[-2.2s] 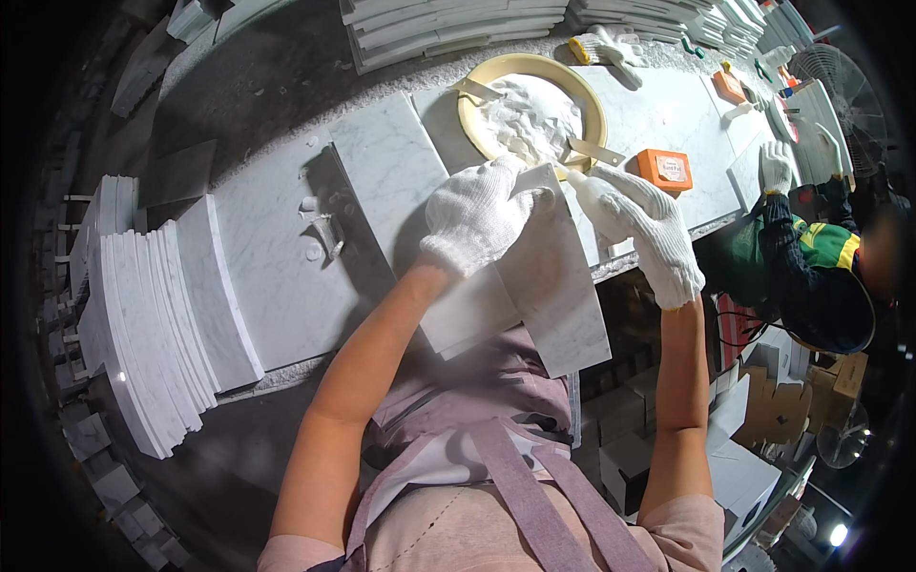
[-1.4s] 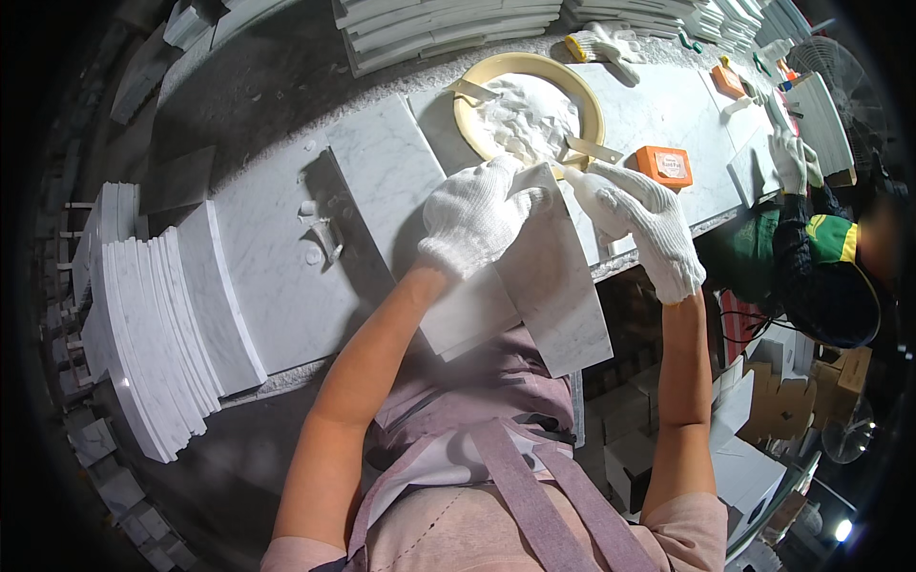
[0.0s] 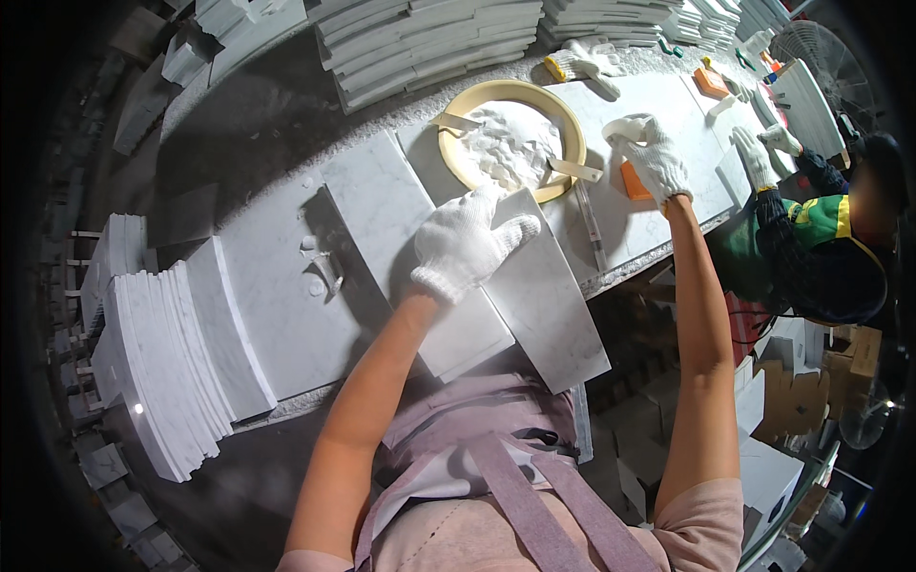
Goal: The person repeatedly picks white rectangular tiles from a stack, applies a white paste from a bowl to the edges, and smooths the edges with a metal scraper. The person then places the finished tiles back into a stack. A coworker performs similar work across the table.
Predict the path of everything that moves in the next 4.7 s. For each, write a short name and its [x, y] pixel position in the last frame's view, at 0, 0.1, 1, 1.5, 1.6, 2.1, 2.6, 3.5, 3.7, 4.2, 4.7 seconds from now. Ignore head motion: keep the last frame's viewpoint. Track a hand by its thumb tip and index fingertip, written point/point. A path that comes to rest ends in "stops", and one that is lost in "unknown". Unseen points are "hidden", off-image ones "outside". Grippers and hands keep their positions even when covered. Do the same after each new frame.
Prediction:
white rectangular marble tile: [541, 293] [540, 292] [541, 293] [536, 295] [535, 297] [537, 309] [506, 294] [452, 312] [458, 294] [457, 303] [448, 313]
left hand: [534, 222]/[501, 199] [536, 223]/[502, 196] [535, 225]/[500, 198] [533, 229]/[500, 195] [534, 226]/[498, 197] [549, 201]/[505, 170] [478, 126]/[470, 108] [413, 264]/[387, 225] [415, 260]/[392, 223] [421, 216]/[406, 185] [423, 205]/[419, 197]
right hand: [614, 140]/[628, 127] [609, 141]/[623, 131] [665, 183]/[688, 152] [577, 335]/[574, 331] [576, 333]/[575, 339] [597, 343]/[584, 358] [567, 340]/[550, 357] [504, 346]/[500, 360] [517, 323]/[509, 336] [512, 345]/[511, 349] [514, 221]/[519, 191]

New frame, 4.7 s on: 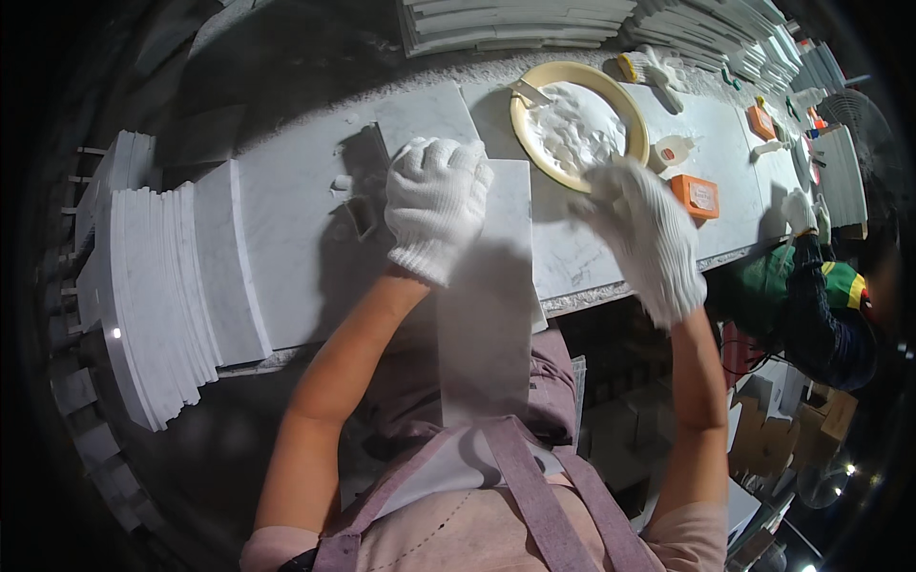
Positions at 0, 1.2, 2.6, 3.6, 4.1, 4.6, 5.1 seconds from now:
white rectangular marble tile: [484, 286] [482, 286] [482, 287] [485, 286] [488, 275] [446, 208] hidden
flat metal scraper blade: [531, 94] [582, 164] [575, 177] [549, 289] [601, 292] [595, 329] [635, 340]
left hand: [481, 168]/[478, 158] [481, 167]/[479, 152] [483, 173]/[478, 149] [466, 330]/[444, 313] [480, 328]/[469, 323] [414, 260]/[410, 244] unknown
right hand: [579, 207]/[588, 178] [599, 177]/[601, 161] [606, 208]/[607, 188] [577, 300]/[567, 285] [603, 322]/[584, 304] [612, 356]/[598, 345] [637, 370]/[618, 360]

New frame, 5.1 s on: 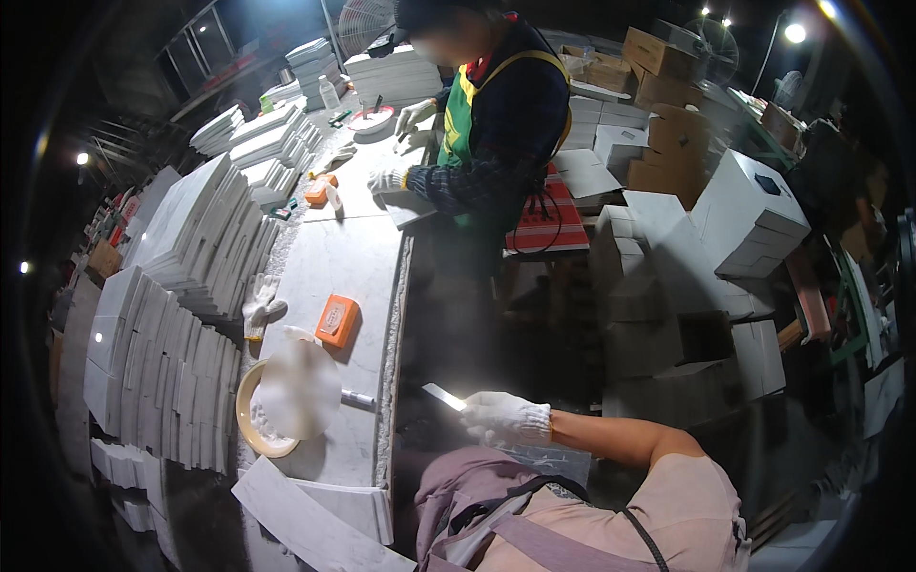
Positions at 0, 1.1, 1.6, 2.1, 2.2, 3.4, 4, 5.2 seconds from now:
white rectangular marble tile: hidden hidden hidden [344, 525] [343, 521] [325, 508] [306, 490] [346, 518]
flat metal scraper blade: [447, 398] hidden hidden hidden hidden hidden hidden [498, 413]
right hand: [464, 408]/[461, 416] [511, 415]/[514, 409] [509, 414]/[513, 404] [508, 414]/[512, 406] [508, 414]/[512, 406] [502, 418]/[507, 408] [503, 419]/[507, 411] [511, 418]/[512, 413]

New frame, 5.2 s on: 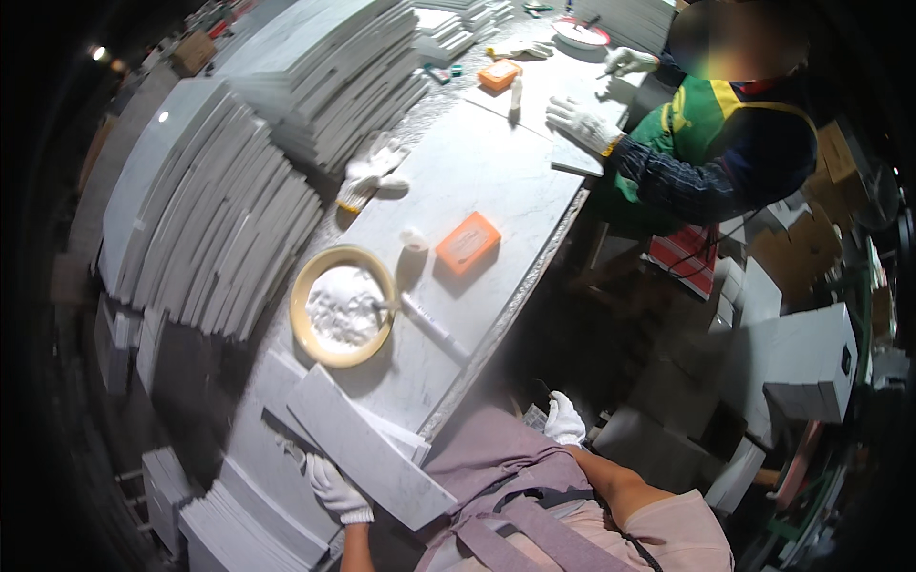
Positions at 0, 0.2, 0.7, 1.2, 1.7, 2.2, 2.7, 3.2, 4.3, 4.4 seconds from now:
white rectangular marble tile: [366, 446] [366, 446] [372, 440] [380, 460] [369, 443] [361, 452] stops
flat metal scraper blade: [545, 390] [554, 381] [577, 355] [529, 366] [470, 363] [422, 364] [396, 386] [390, 399] [403, 381] [400, 386]
left hand: [337, 467]/[326, 459] [335, 464]/[329, 452] [397, 498]/[380, 486] [391, 510]/[393, 504] [339, 484]/[341, 484] [364, 475]/[322, 454] [412, 442]/[355, 416] stops
right hand: [554, 404]/[556, 396] [558, 395]/[562, 383] [577, 369]/[577, 362] [541, 382]/[536, 366] [489, 387]/[481, 357] [454, 372]/[437, 349] [421, 374]/[401, 371] [420, 385]/[393, 390] [439, 390]/[419, 381] [437, 395]/[415, 387]

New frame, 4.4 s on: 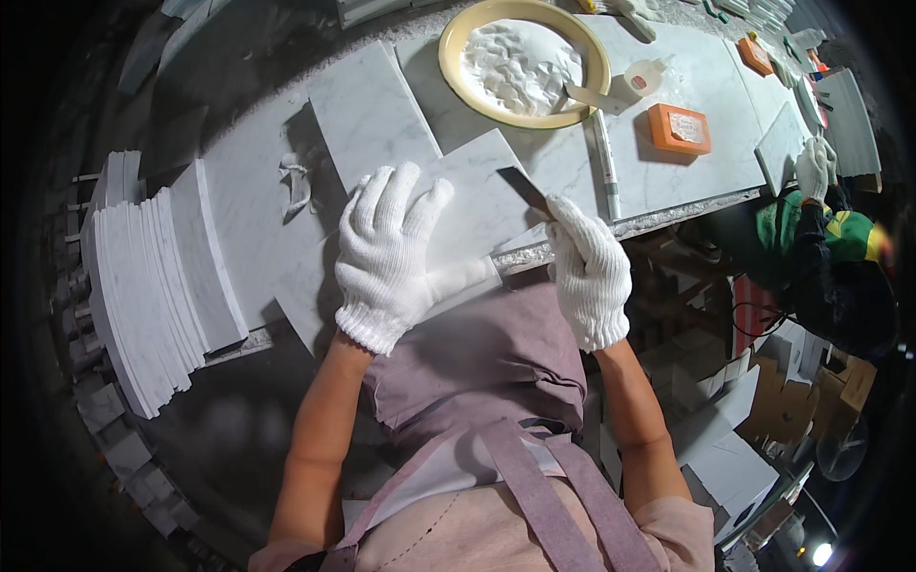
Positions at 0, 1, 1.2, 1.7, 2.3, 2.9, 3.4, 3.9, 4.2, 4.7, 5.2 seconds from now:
flat metal scraper blade: [525, 190] [509, 188] [536, 268] [552, 299] [631, 255] [585, 213] [550, 210] [537, 211] [567, 236] [612, 278] [552, 325]
left hand: [476, 264]/[440, 189] [480, 264]/[443, 186] [481, 263]/[441, 187] [546, 342]/[533, 270] [555, 356]/[560, 304] [491, 254]/[477, 175] [492, 266]/[486, 196] [492, 269]/[476, 200] [486, 270]/[472, 202] [500, 277]/[493, 220] [542, 315]/[538, 284]
right hand: [557, 234]/[545, 205] [559, 208]/[537, 185] [585, 279]/[568, 252] [549, 327]/[553, 278] [613, 288]/[603, 275] [586, 261]/[587, 225] [567, 255]/[559, 211] [558, 281]/[548, 213] [526, 278]/[522, 238] [599, 306]/[576, 296] [531, 349]/[520, 351]

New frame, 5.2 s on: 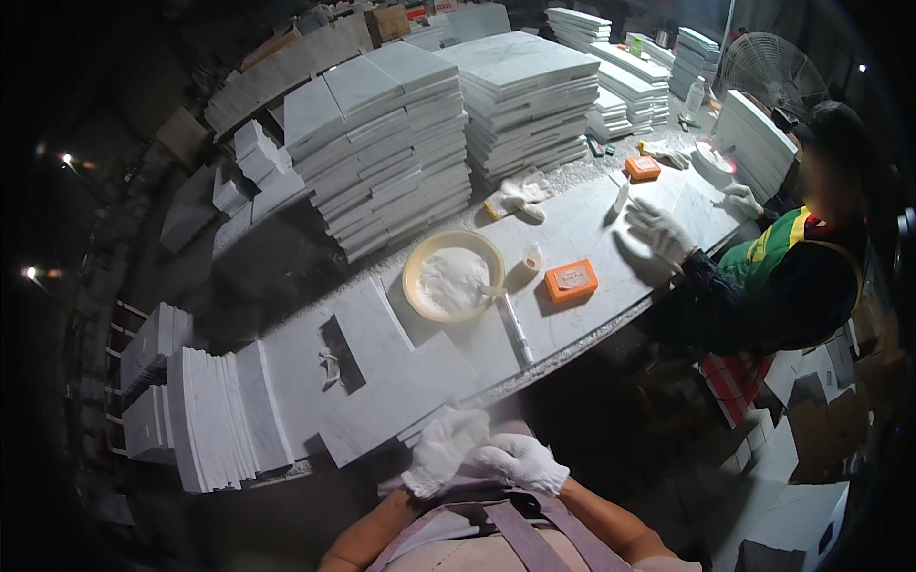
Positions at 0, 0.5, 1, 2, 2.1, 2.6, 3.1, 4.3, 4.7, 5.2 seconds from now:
white rectangular marble tile: [401, 398] [401, 398] [401, 398] [401, 398] [401, 398] [402, 394] [399, 389] [396, 380] [383, 383] [404, 379]
flat metal scraper blade: [502, 440] [458, 478] [445, 450] hidden hidden [517, 407] [495, 350] [428, 330] [422, 339] [523, 354]
left hand: [478, 426]/[481, 412] [439, 471]/[443, 473] [418, 451]/[426, 457] [435, 445]/[434, 448] [439, 452]/[433, 454] [412, 457]/[407, 404] [348, 437]/[372, 400] [367, 409]/[384, 369] [366, 404]/[381, 370] [371, 390]/[392, 373]
right hand: [480, 451]/[479, 458] [462, 493]/[462, 470] [471, 442]/[462, 437] [443, 454]/[444, 455] [453, 456]/[452, 457] [519, 420]/[513, 420] [496, 375]/[500, 353] [449, 355]/[440, 341] [450, 364]/[437, 345] [540, 380]/[530, 359]

